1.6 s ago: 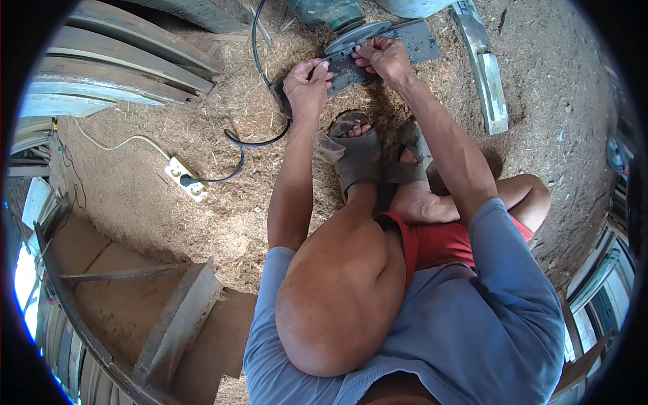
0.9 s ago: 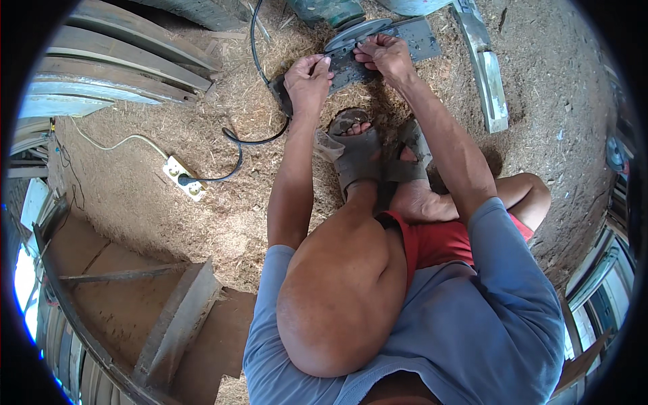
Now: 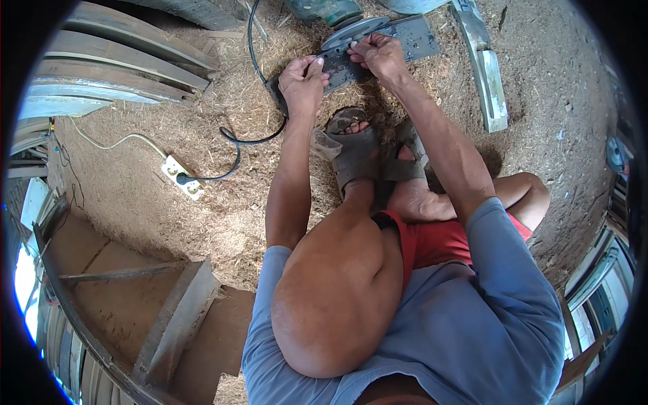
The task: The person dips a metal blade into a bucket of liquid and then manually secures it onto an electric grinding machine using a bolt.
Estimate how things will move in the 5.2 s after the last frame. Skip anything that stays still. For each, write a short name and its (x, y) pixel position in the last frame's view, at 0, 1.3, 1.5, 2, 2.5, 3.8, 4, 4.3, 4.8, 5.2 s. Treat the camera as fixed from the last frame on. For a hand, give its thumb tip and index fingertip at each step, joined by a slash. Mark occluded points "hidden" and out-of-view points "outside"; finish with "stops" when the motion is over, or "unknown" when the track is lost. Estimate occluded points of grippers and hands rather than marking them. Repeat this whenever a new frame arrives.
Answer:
small slotted metal planer blade: (335, 54) (348, 46) (349, 46) (348, 46) (345, 48) (347, 46) (347, 47) (342, 47) (344, 81) (352, 95)
left hand: (321, 60)/(318, 59) (333, 54)/(328, 56) (334, 54)/(330, 55) (334, 53)/(330, 56) (330, 54)/(328, 57) (332, 53)/(329, 56) (332, 53)/(329, 56) (327, 55)/(324, 57) (316, 84)/(317, 77) (339, 83)/(335, 74)
right hand: (353, 43)/(355, 46) (367, 38)/(366, 39) (369, 37)/(367, 39) (368, 37)/(367, 39) (364, 38)/(363, 42) (366, 39)/(366, 40) (365, 39)/(365, 41) (361, 39)/(360, 42) (373, 82)/(370, 87) (367, 110)/(368, 103)

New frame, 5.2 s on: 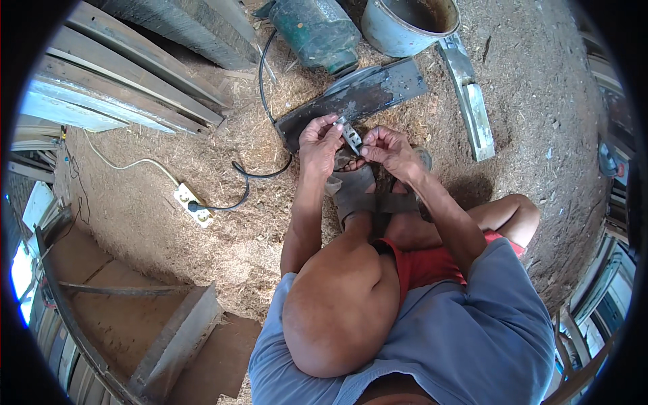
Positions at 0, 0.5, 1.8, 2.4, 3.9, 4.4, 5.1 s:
small slotted metal planer blade: (350, 136) (356, 132) (342, 148) (341, 158) (419, 4) (354, 32) (313, 126)
left hand: (339, 125)/(336, 116) (356, 142)/(347, 122) (329, 147)/(349, 138) (320, 147)/(341, 141) (310, 178)/(317, 156) (328, 161)/(333, 143) (311, 129)/(301, 126)
right hand: (364, 149)/(365, 143) (367, 145)/(363, 145) (359, 161)/(350, 160) (358, 168)/(350, 164) (402, 21)/(403, 23) (372, 35)/(370, 33) (326, 142)/(325, 140)

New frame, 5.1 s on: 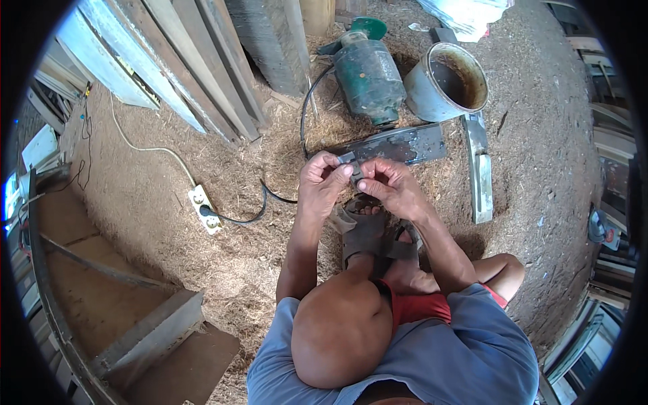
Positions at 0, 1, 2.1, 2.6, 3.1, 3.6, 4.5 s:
small slotted metal planer blade: (351, 167) (368, 157) (448, 160) (446, 172) (419, 184) (415, 186) (401, 194)
left hand: (350, 169)/(341, 165) (378, 179)/(366, 135) (456, 172)/(450, 159) (443, 201)/(449, 151) (415, 185)/(436, 173) (407, 179)/(428, 176) (384, 179)/(406, 179)
right hand: (361, 184)/(359, 181) (387, 161)/(377, 159) (464, 166)/(451, 156) (453, 183)/(446, 178) (431, 193)/(423, 193) (427, 197)/(418, 193) (414, 201)/(408, 202)

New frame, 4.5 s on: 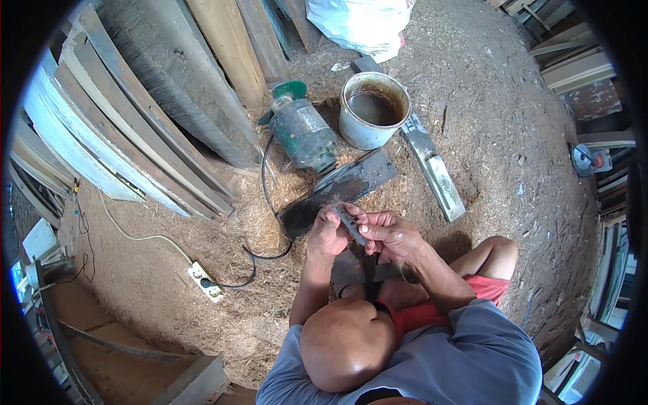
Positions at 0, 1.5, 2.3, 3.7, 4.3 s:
small slotted metal planer blade: (349, 225) (328, 192) stops
left hand: (328, 217)/(352, 210) (316, 201)/(313, 201) stops
right hand: (363, 227)/(359, 229) (341, 188)/(342, 189) (339, 183)/(338, 188) (337, 181)/(337, 186) (340, 178)/(339, 184)

